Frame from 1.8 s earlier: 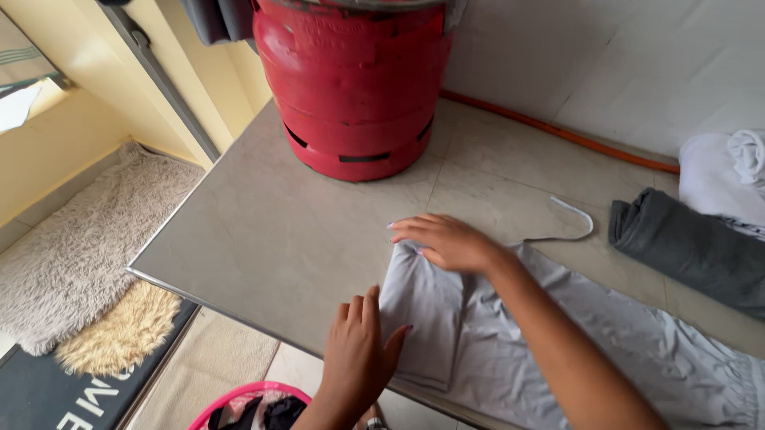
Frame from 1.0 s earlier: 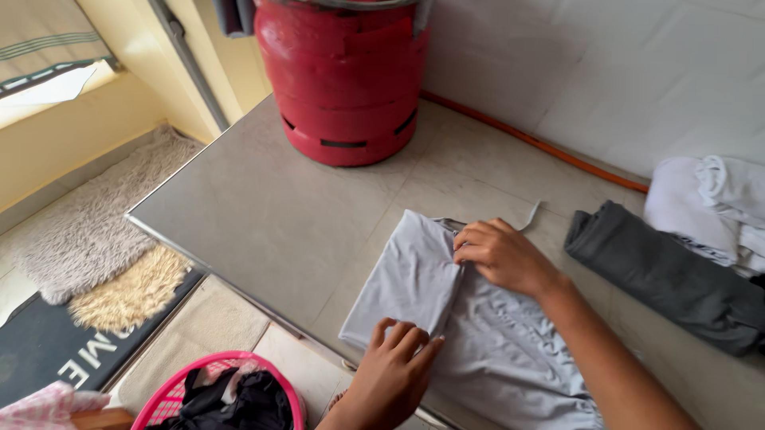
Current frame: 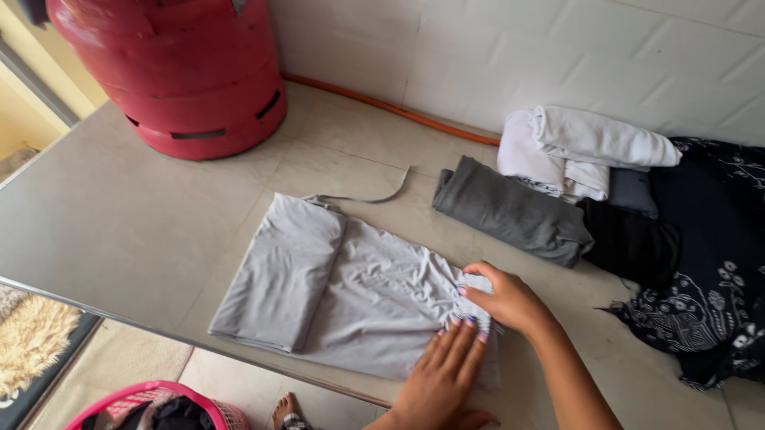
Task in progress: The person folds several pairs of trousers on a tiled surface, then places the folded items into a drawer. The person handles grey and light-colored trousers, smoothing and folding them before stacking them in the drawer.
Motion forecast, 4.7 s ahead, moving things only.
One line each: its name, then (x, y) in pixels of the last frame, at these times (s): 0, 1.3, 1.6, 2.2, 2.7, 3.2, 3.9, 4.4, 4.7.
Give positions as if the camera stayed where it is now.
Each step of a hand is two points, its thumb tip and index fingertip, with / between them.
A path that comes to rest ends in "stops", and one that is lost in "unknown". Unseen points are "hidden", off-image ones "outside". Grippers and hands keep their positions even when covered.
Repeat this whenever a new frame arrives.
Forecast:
light grey drawstring trousers: (356, 296) (341, 297) (326, 290) (284, 281) (284, 261) (311, 254) (321, 232) (418, 123) (455, 136)
left hand: (490, 425)/(479, 337) (406, 391)/(406, 356) (346, 335)/(356, 333) (243, 311)/(239, 321) (287, 349)/(297, 289) (246, 242)/(273, 259) (278, 233)/(286, 216) (366, 146)/(368, 114) (420, 136)/(418, 111)
right hand: (464, 289)/(467, 269) (452, 299)/(426, 288) (404, 245)/(399, 245) (270, 209)/(273, 203) (327, 267)/(296, 219) (364, 232)/(364, 219) (369, 219)/(394, 201) (468, 133)/(490, 111) (492, 131)/(515, 111)

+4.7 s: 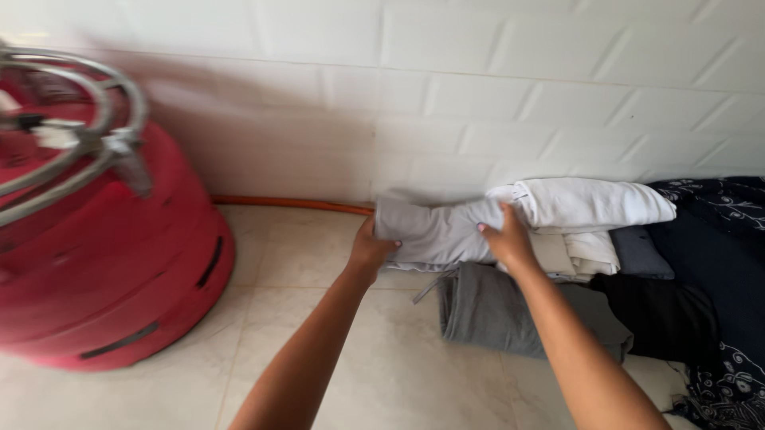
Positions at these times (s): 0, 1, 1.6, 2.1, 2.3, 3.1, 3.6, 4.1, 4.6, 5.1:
dark grey folded trousers: (526, 313) (518, 380) outside outside outside outside outside outside stops
white folded garment: (544, 251) (544, 251) (544, 251) (544, 251) (544, 251) (544, 251) (544, 251) (544, 251) (544, 251) (566, 284)
left hand: (398, 240)/(388, 207) (477, 399)/(441, 359) outside outside outside outside outside outside (555, 321)/(533, 302) (568, 305)/(531, 305)
right hand: (478, 219)/(498, 191) outside outside outside outside outside outside outside (643, 326)/(606, 316) (630, 325)/(587, 310)

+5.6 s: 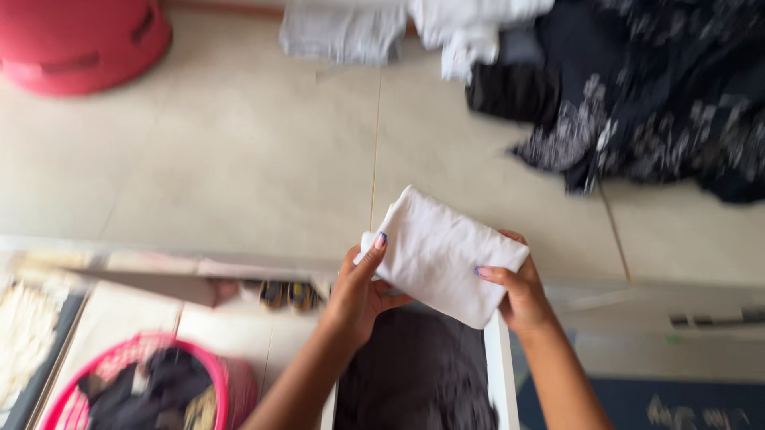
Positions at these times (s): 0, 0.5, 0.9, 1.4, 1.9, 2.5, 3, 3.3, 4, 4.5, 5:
white folded garment: (442, 254) (427, 344) (436, 329) (432, 311) stops
long white folded garment: (480, 10) (480, 10) (480, 10) (480, 10) outside (467, 23) (420, 158) (414, 185) (430, 400) (405, 366) (413, 355)
small white folded garment: (469, 50) (469, 50) (469, 50) (469, 50) (469, 50) (465, 82) (446, 217) (397, 183) stops
black folded garment: (513, 92) (513, 92) (513, 92) (513, 92) (513, 92) (513, 132) (538, 239) (531, 248) (505, 230) stops
blue-grey folded garment: (520, 47) (520, 47) (520, 47) (520, 47) hidden hidden (469, 167) (473, 174) (448, 148) stops
left hand: (379, 244)/(390, 245) (407, 333)/(402, 319) (414, 322)/(406, 305) (444, 231)/(445, 209) (433, 7)/(417, 31) (441, 58)/(434, 55) (411, 205)/(387, 199) (392, 202)/(373, 181) (372, 401)/(360, 352) (372, 373)/(363, 336) (401, 322)/(389, 294)
right hand: (487, 270)/(487, 234) (449, 333)/(463, 319) (449, 336)/(471, 311) (478, 230)/(474, 227) (484, 16)/outside (473, 66)/(494, 29) (448, 188)/(452, 135) (460, 197)/(474, 143) (472, 376)/(468, 351) (454, 378)/(459, 348) (428, 326)/(434, 294)

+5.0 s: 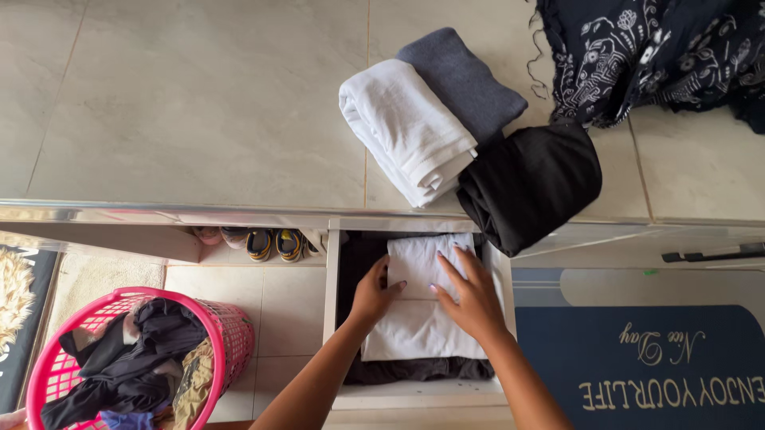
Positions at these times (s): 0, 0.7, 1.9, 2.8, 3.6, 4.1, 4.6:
small white folded garment: (406, 130) (406, 130) (355, 263) (370, 297) stops
black folded garment: (530, 186) (530, 186) (530, 186) (528, 186) (444, 343) (451, 342) (451, 342)
blue-grey folded garment: (464, 84) (464, 84) (464, 84) (464, 84) (464, 84) (464, 84) (420, 158)
left hand: (404, 289)/(390, 260) (400, 184)/(361, 168) (363, 323)/(352, 292) (529, 218)/(521, 231) (421, 379)/(423, 350) (430, 340)/(408, 343) (395, 231)/(407, 230)
right hand: (434, 293)/(439, 260) (442, 289)/(429, 267) (363, 267)/(375, 248) (555, 233)/(534, 235) (471, 380)/(451, 333) (476, 304)/(472, 287) (440, 189)/(467, 144)

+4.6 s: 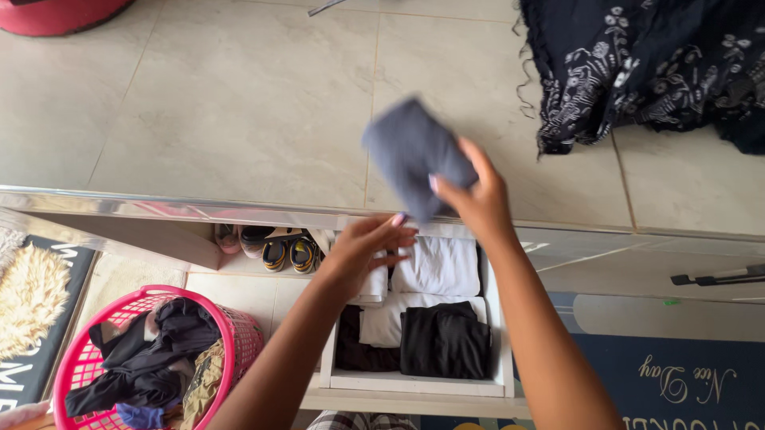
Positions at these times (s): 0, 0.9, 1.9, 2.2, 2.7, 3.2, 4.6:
light grey drawstring trousers: outside outside (346, 47) (383, 148) (425, 333) (435, 269) (443, 258)
blue-grey folded garment: (418, 159) (370, 334) (370, 316) (371, 309) stops
white drawer with black handle: (416, 377) (416, 377) (416, 377) (416, 377) (416, 377) (416, 377) (429, 332)
left hand: (393, 221)/(405, 224) (362, 333)/(361, 305) (379, 77)/(376, 75) (398, 191)/(379, 144) (398, 285)/(408, 284) (405, 275)/(384, 254) (402, 360)/(424, 312)
right hand: (435, 187)/(461, 148) (365, 364)/(367, 328) (391, 63)/(383, 69) (439, 182)/(437, 170) (442, 344)/(453, 307) (479, 263)/(493, 245) (459, 357)/(461, 325)

